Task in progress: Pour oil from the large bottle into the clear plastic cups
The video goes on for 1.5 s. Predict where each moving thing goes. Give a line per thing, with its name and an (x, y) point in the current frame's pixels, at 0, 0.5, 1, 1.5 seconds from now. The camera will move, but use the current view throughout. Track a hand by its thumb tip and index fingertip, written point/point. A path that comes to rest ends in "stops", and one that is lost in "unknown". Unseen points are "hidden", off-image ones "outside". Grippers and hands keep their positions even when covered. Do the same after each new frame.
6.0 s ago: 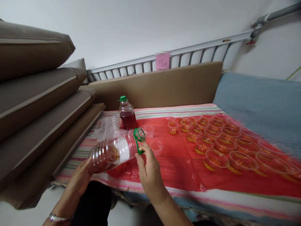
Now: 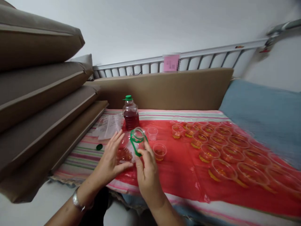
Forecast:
large clear oil bottle with green handle: (128, 151) (118, 151) (116, 152) (115, 150)
clear plastic cup: (159, 152) (159, 152) (173, 145) (181, 141)
left hand: (129, 161)/(122, 135) (118, 152)/(108, 130) (115, 151)/(106, 131) (115, 152)/(105, 132)
right hand: (137, 157)/(133, 152) (166, 159)/(162, 150) (173, 149)/(171, 149) (182, 143)/(183, 139)

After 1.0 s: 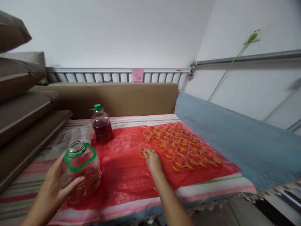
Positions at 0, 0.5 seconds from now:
clear plastic cup: (145, 149) (151, 144)
right hand: (146, 154)/(144, 154) (152, 146)/(153, 142)

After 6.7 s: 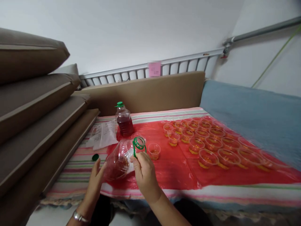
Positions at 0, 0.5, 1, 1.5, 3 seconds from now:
large clear oil bottle with green handle: (122, 159) (111, 163) (111, 164) (110, 163) (109, 158)
clear plastic cup: (154, 151) (154, 151) (160, 152) (180, 151) (174, 152)
clear plastic cup: (136, 138) (136, 138) (136, 138) (136, 138) (151, 154)
left hand: (107, 161)/(102, 153) (114, 164)/(105, 143) (113, 167)/(103, 146) (113, 167)/(102, 147) (112, 163)/(101, 144)
right hand: (134, 157)/(133, 165) (141, 155)/(139, 149) (162, 156)/(160, 157) (181, 155)/(181, 154) (148, 158)/(148, 160)

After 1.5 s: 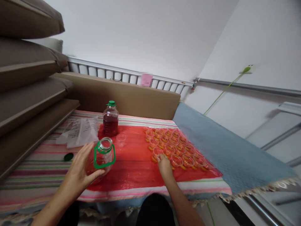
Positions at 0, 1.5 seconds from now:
clear plastic cup: (121, 141) (134, 156)
right hand: (160, 158)/(159, 157) (133, 160)/(132, 161)

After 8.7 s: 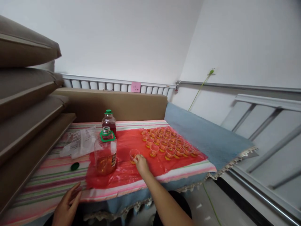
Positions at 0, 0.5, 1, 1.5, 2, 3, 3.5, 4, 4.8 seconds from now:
large clear oil bottle with green handle: (105, 153) (105, 153) (105, 153) (105, 153) (105, 153) (105, 153) (105, 153) (106, 155) (112, 151)
clear plastic cup: (135, 156) (159, 161) (160, 162) (160, 161) (160, 161) (160, 161) (160, 161) (154, 153) (143, 137)
left hand: (81, 192)/(79, 184) (84, 193)/(83, 185) (75, 192)/(90, 180) (101, 193)/(77, 167) (56, 180)/(2, 158) (105, 135)/(90, 124) (111, 136)/(105, 131) (109, 137)/(106, 132) (111, 137)/(111, 131)
right hand: (136, 160)/(135, 161) (159, 164)/(157, 166) (162, 165)/(164, 159) (157, 171)/(171, 150) (161, 163)/(180, 140) unknown

